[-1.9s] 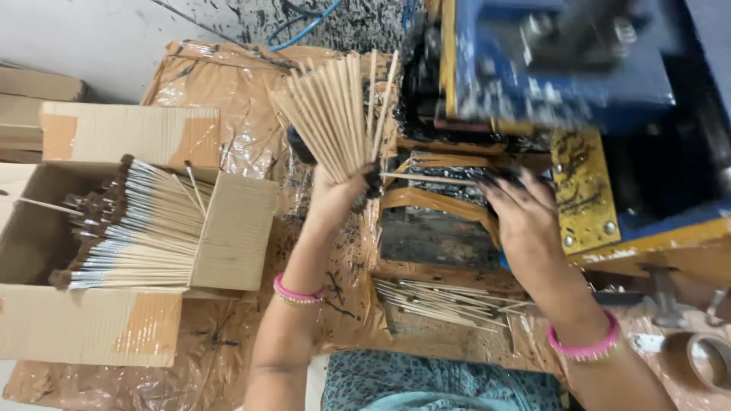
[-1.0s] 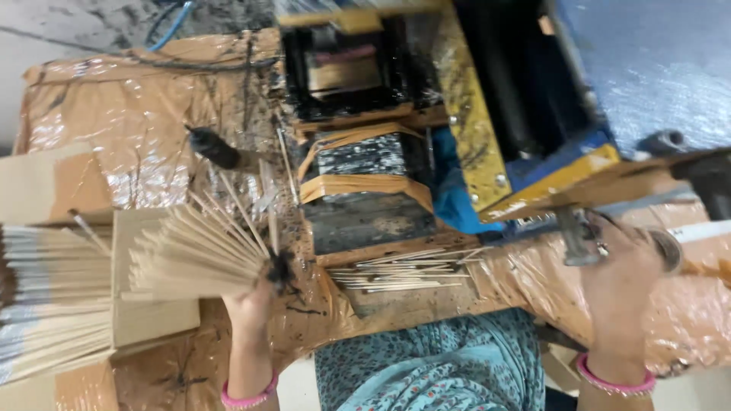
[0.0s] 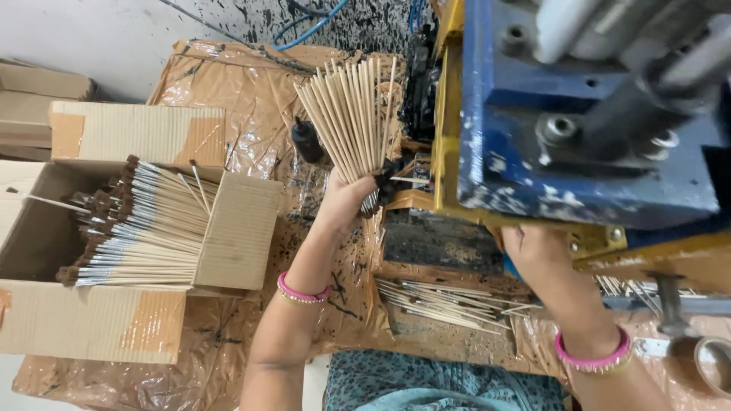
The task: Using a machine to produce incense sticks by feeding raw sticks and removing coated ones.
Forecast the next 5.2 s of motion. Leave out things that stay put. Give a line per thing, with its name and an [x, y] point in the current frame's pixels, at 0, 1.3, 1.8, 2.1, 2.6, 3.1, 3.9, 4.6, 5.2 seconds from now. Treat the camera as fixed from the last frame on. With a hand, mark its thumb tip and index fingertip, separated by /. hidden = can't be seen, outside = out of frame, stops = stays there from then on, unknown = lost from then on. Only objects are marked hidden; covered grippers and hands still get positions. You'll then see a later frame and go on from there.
bundle of wooden-handled brushes: [352, 126] [355, 121] [328, 142] [300, 243] [326, 130] [349, 123] [423, 274] [344, 117] [283, 251]
thin wooden brush: hidden [445, 181] [458, 196] hidden hidden hidden hidden hidden hidden
thin wooden brush: hidden hidden hidden hidden hidden hidden [485, 289] [415, 171] hidden
left hand: [378, 182]/[380, 165] [375, 178]/[383, 164] [357, 199]/[357, 171] [343, 262]/[349, 253] [353, 192]/[360, 165] [373, 178]/[372, 165] [393, 303]/[390, 300] [369, 174]/[374, 158] [325, 265]/[326, 255]
right hand: [509, 217]/[507, 220] [513, 216]/[500, 190] [538, 231]/[532, 222] [597, 313]/[606, 298] [491, 213]/[475, 197] [508, 214]/[506, 206] [519, 301]/[517, 276] [507, 216]/[506, 219] [574, 290]/[584, 278]

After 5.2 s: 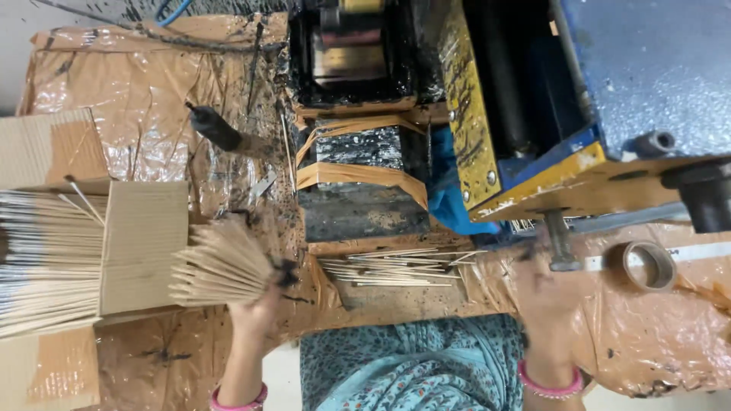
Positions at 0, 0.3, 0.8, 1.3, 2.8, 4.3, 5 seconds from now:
bundle of wooden-handled brushes: [228, 267] [309, 229] [266, 103] [214, 188] [209, 182] [222, 175] [231, 114]
thin wooden brush: hidden [400, 237] [352, 155] hidden hidden hidden hidden
left hand: [277, 272]/[277, 262] [319, 262]/[321, 244] [301, 162]/[305, 142] [270, 228]/[266, 208] [264, 220]/[261, 195] [273, 212]/[269, 188] [279, 169]/[278, 150]
right hand: [520, 252]/[528, 238] [440, 238]/[436, 222] [441, 188]/[430, 171] [524, 230]/[531, 226] [488, 207]/[495, 204] [498, 218]/[497, 210] [421, 186]/[402, 172]

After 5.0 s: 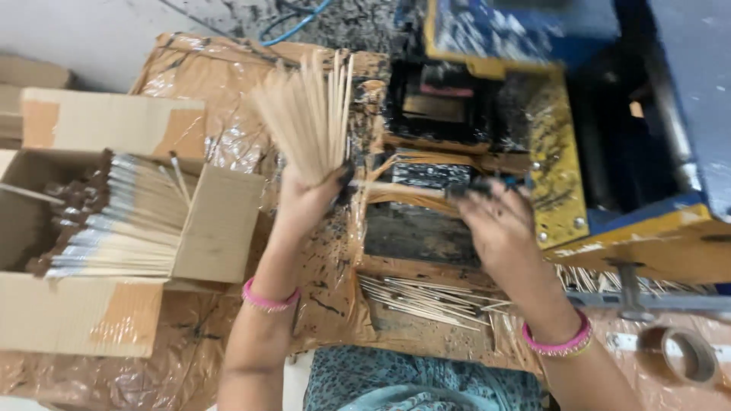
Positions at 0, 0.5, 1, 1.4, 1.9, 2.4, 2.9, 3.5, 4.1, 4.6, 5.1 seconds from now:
bundle of wooden-handled brushes: [308, 123] [340, 122] [244, 221] [335, 189] [341, 121] [247, 188] [332, 188] [326, 123] [255, 255] [317, 140] [320, 118]
thin wooden brush: [413, 190] [391, 181] hidden hidden hidden hidden hidden hidden hidden hidden hidden
thin wooden brush: hidden hidden hidden [426, 244] [399, 180] hidden hidden hidden hidden hidden hidden
thin wooden brush: hidden hidden hidden hidden hidden hidden [436, 245] [386, 177] hidden hidden hidden
thin wooden brush: hidden hidden hidden hidden hidden hidden hidden hidden hidden [425, 196] [397, 172]
left hand: [340, 180]/[343, 162] [359, 181]/[364, 160] [305, 254]/[301, 237] [349, 233]/[357, 213] [367, 169]/[365, 157] [296, 223]/[296, 210] [337, 238]/[355, 207] [351, 180]/[352, 162] [302, 267]/[305, 262] [348, 192]/[352, 181] [349, 173]/[354, 159]
right hand: [473, 219]/[458, 203] [486, 224]/[486, 227] [600, 284]/[601, 273] [486, 264]/[483, 248] [487, 222]/[481, 205] [578, 264]/[581, 253] [495, 261]/[494, 248] [484, 220]/[481, 220] [557, 279]/[565, 269] [475, 225]/[462, 212] [477, 207]/[479, 196]

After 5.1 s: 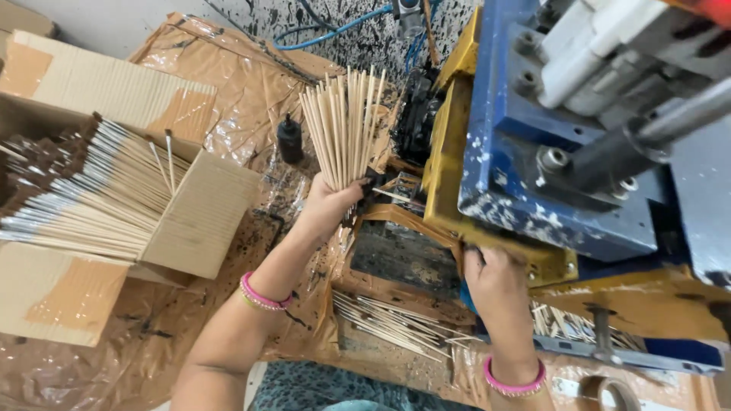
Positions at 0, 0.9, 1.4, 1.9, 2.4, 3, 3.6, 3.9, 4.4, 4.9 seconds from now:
bundle of wooden-handled brushes: [345, 135] [382, 196] [356, 117] [319, 141] [336, 131] [324, 207] [311, 280] [289, 190] [274, 184] [258, 178]
thin wooden brush: hidden [436, 266] [420, 191] [417, 203] [422, 207] hidden hidden hidden hidden hidden
left hand: [360, 191]/[367, 179] [358, 252]/[368, 233] [371, 179]/[373, 170] [354, 193]/[354, 192] [355, 190]/[360, 173] [360, 184]/[358, 168] [314, 299]/[316, 284] [300, 245]/[313, 238] [337, 161]/[366, 165] [297, 222]/[291, 211]
right hand: [474, 247]/[476, 238] [485, 281]/[484, 266] [471, 224]/[465, 200] [470, 232]/[459, 214] [469, 251]/[472, 223] [481, 268]/[483, 237] [464, 363]/[476, 336] [440, 294]/[443, 280] [484, 273]/[491, 260] [534, 332]/[542, 327]

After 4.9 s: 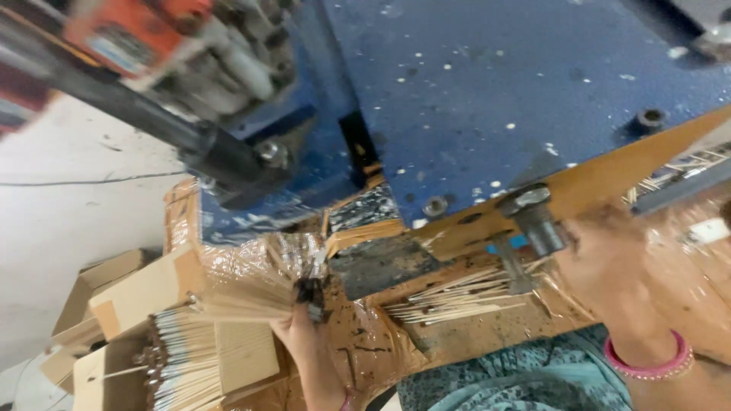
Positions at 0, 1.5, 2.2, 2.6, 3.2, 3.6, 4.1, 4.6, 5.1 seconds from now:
bundle of wooden-handled brushes: [257, 285] [271, 270] [286, 240] [292, 201] [297, 335] [362, 304] [280, 207] [277, 261] [388, 305]
thin wooden brush: hidden hidden hidden hidden hidden [435, 282] [426, 257] [416, 234] hidden
left hand: [308, 289]/[301, 283] [322, 274]/[318, 267] [329, 268]/[325, 261] [334, 232]/[329, 211] [339, 342]/[331, 330] [370, 324]/[373, 308] [328, 230]/[322, 218] [326, 274]/[325, 269] [388, 331]/[388, 308]
right hand: [552, 227]/[557, 217] [515, 221]/[513, 201] [441, 246]/[426, 231] [439, 200]/[428, 188] [577, 236]/[589, 216] [463, 273]/[452, 262] [482, 197]/[445, 196] [517, 223]/[513, 206] [476, 287]/[461, 262]

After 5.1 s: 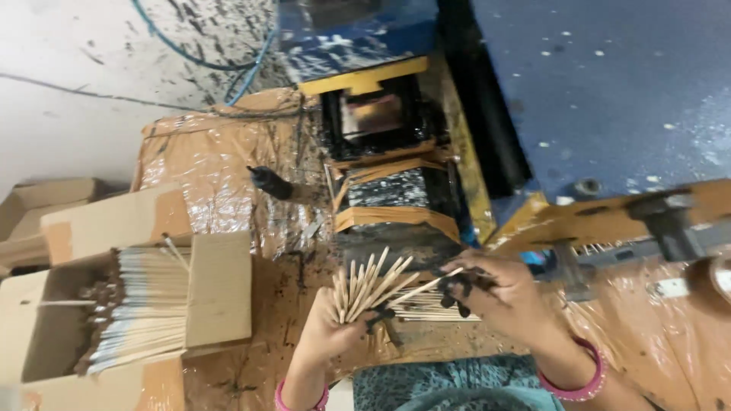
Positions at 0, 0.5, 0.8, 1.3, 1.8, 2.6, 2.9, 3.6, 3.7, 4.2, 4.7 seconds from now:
bundle of wooden-handled brushes: [365, 288] [291, 163] [292, 153] [250, 276] [268, 179] [300, 242] [302, 300] [297, 157] [290, 163] [262, 290] [328, 256]
thin wooden brush: hidden hidden hidden hidden [372, 212] [443, 191] hidden hidden hidden hidden hidden
left hand: [359, 313]/[366, 291] [331, 204]/[329, 195] [331, 196]/[331, 182] [304, 288]/[305, 286] [308, 225]/[309, 218] [318, 264]/[318, 250] [333, 307]/[335, 299] [339, 203]/[339, 189] [337, 205]/[337, 192] [302, 303]/[298, 289] [334, 280]/[339, 273]
right hand: [464, 290]/[455, 262] [462, 204]/[461, 187] [491, 181]/[482, 161] [565, 257]/[574, 245] [433, 223]/[427, 208] [534, 232]/[537, 221] [511, 279]/[517, 258] [480, 220]/[473, 211] [479, 226]/[481, 223] [554, 230]/[558, 220] [457, 264]/[446, 244]

